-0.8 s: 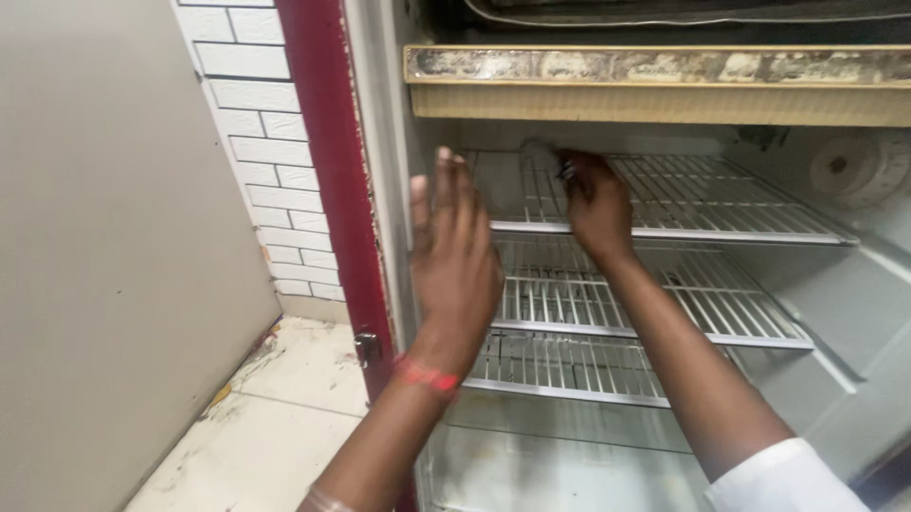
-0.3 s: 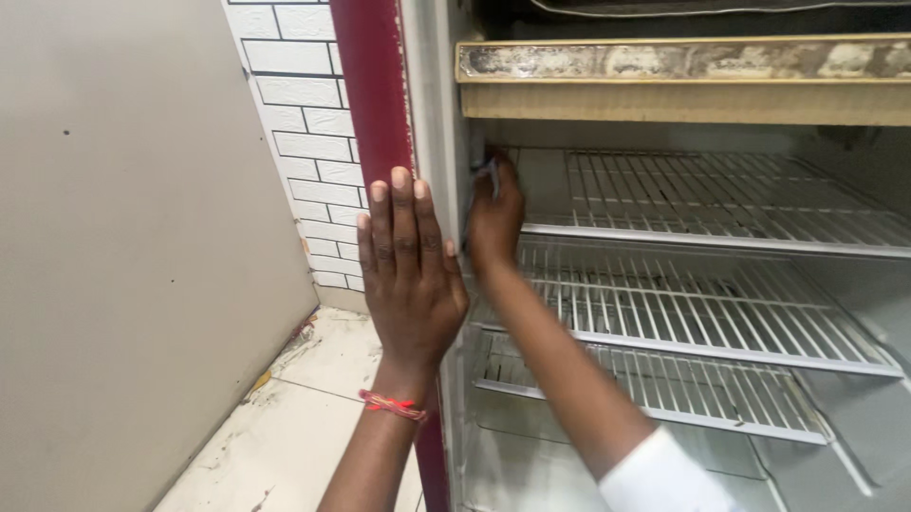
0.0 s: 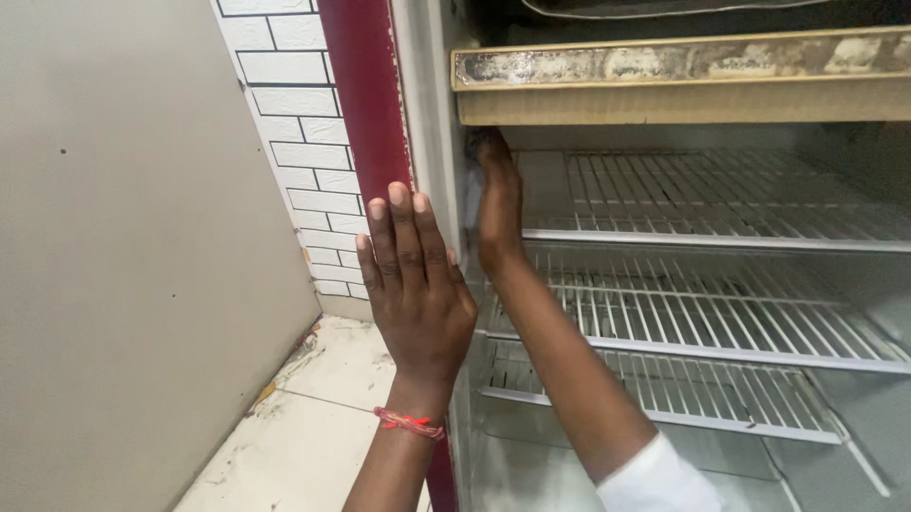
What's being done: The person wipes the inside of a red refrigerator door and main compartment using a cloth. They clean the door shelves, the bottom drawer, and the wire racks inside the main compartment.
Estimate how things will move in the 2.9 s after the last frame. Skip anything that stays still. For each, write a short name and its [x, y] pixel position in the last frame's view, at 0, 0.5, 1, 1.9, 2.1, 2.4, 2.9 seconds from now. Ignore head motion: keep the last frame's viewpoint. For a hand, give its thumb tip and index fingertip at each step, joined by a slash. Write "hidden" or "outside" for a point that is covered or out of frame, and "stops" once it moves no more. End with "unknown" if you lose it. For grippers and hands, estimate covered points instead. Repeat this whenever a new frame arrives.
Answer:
blue-grey cleaning cloth: [474, 154] [498, 172] [492, 162] [484, 146] [490, 161] stops
left hand: [441, 247]/[415, 196] [435, 262]/[425, 204] [469, 260]/[467, 217] [455, 246]/[461, 204] [458, 247]/[465, 205] [460, 247]/[466, 207] [475, 253]/[477, 203]
right hand: [492, 150]/[480, 123] [493, 124]/[481, 127] [503, 107]/[514, 91] [496, 153]/[491, 114] [501, 142]/[503, 121] [507, 133]/[509, 120] [488, 169]/[488, 133]

